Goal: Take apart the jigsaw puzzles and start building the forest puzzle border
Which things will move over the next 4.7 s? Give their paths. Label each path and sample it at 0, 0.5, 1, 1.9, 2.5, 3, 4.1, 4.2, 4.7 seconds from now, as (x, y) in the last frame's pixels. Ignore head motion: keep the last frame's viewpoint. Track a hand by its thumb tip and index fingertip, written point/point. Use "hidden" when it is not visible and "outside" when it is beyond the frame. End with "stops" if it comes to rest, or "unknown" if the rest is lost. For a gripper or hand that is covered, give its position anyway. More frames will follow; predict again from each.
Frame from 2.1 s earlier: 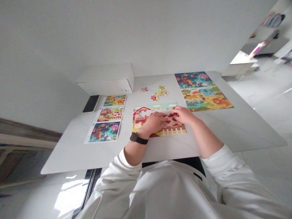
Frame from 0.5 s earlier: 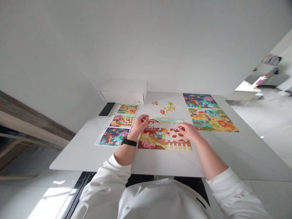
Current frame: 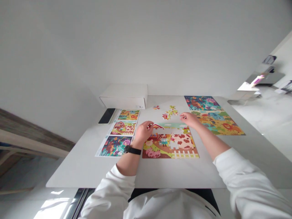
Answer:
yellow-green puzzle piece: (170, 113) (170, 113) (170, 113) (170, 110) (176, 130) (174, 134) (174, 128) (172, 128) (173, 130)
left hand: (152, 125)/(154, 124) (156, 127)/(157, 127) (154, 125)/(156, 126) (155, 126)/(157, 128) (158, 126)/(159, 124) (170, 136)/(169, 132) (166, 138)/(168, 131) (166, 138)/(169, 132) (168, 140)/(172, 136)
right hand: (181, 119)/(180, 117) (173, 114)/(174, 111) (178, 114)/(178, 110) (172, 112)/(172, 110) (179, 128)/(177, 125) (175, 131)/(173, 129) (176, 127)/(176, 125) (175, 129)/(174, 127) (175, 129)/(173, 127)

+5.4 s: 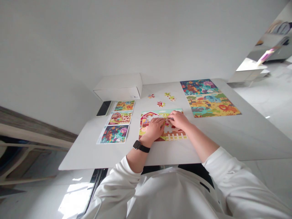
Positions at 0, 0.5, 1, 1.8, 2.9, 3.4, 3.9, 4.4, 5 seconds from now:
red barn puzzle piece: (161, 104) (161, 104) (161, 104) (161, 104) (162, 103) (167, 112) (163, 117) (158, 117) (159, 118)
left hand: (163, 126)/(167, 121) (164, 125)/(166, 122) (159, 122)/(159, 115) (161, 123)/(159, 116) (151, 111)/(149, 105) (146, 109)/(146, 107) (153, 115)/(152, 114) (156, 119)/(154, 115) (155, 120)/(153, 116)
right hand: (169, 120)/(166, 119) (168, 120)/(167, 120) (169, 121)/(167, 118) (171, 113)/(169, 111) (165, 104)/(165, 102) (169, 112)/(171, 111) (165, 116)/(168, 114) (163, 118)/(165, 115) (163, 119)/(165, 116)

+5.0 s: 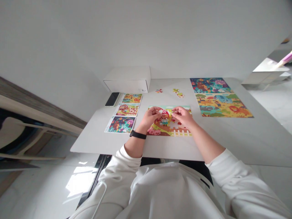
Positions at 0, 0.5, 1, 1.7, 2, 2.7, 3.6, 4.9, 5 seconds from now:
red barn puzzle piece: (166, 113) (166, 112) (169, 110) (169, 110) (169, 110) (166, 111) (155, 109) (165, 112) (165, 112)
left hand: (162, 115)/(160, 110) (160, 111)/(157, 109) (154, 105)/(151, 108) (145, 101)/(146, 109) (146, 101)/(148, 107) (163, 111)/(160, 116) (152, 108)/(150, 112) (159, 115)/(159, 112) (159, 115)/(160, 112)
right hand: (170, 114)/(172, 112) (171, 114)/(173, 111) (173, 112)/(175, 109) (173, 112)/(176, 109) (173, 112)/(175, 109) (171, 113)/(173, 111) (167, 106)/(164, 104) (170, 114)/(167, 111) (169, 114)/(167, 111)

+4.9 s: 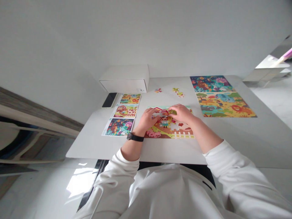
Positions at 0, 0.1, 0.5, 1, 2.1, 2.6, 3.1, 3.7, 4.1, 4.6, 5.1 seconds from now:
left hand: (158, 116)/(159, 113) (159, 117)/(160, 113) (161, 119)/(164, 115) (164, 123)/(168, 119) (159, 117)/(162, 111) (155, 117)/(157, 110) (155, 117)/(157, 109) (149, 107)/(150, 105) (147, 106)/(147, 104) (148, 105)/(149, 104) (149, 105)/(150, 103)
right hand: (170, 115)/(167, 111) (170, 115)/(167, 112) (169, 116)/(166, 113) (176, 112)/(169, 113) (175, 113)/(169, 114) (169, 117)/(165, 115) (168, 115)/(164, 113) (182, 102)/(179, 102) (191, 96)/(188, 95) (178, 96)/(180, 94) (183, 95)/(185, 93)

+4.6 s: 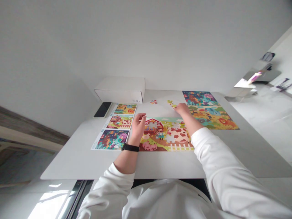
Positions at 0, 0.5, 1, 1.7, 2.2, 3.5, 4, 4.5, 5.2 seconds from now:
green and pink puzzle piece: (174, 106) (176, 108) (167, 124) (163, 127) (164, 128) (168, 131) stops
left hand: (144, 117)/(146, 115) (146, 117)/(146, 115) (150, 121)/(150, 121) (157, 127)/(157, 131) (160, 129)/(158, 132) (162, 139)/(164, 136) (163, 141)/(166, 140) stops
right hand: (172, 109)/(174, 107) (178, 108)/(179, 106) (170, 123)/(172, 121) (168, 126)/(166, 124) (167, 128)/(166, 125) (170, 135)/(172, 134) (172, 136)/(172, 135) (172, 137)/(173, 136) (173, 138)/(173, 137)

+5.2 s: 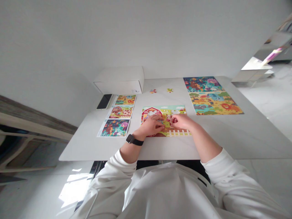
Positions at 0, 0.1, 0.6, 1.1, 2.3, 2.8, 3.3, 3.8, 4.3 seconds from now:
lime green puzzle piece with red spot: (170, 91) (170, 91) (170, 91) (170, 91) (173, 90) (178, 103) (171, 110) (170, 112) (177, 107)
left hand: (163, 127)/(164, 129) (163, 127)/(164, 128) (147, 111)/(147, 106) (142, 108)/(140, 104) (146, 109)/(143, 105) (155, 108)/(153, 103) (169, 111)/(164, 108) (168, 112)/(164, 110) (166, 113)/(164, 109)
right hand: (172, 126)/(172, 124) (172, 126)/(172, 124) (171, 124)/(173, 123) (175, 111)/(176, 112) (175, 92)/(176, 90) (180, 103)/(184, 102) (175, 110)/(176, 109) (173, 111)/(174, 109) (180, 106)/(181, 104)

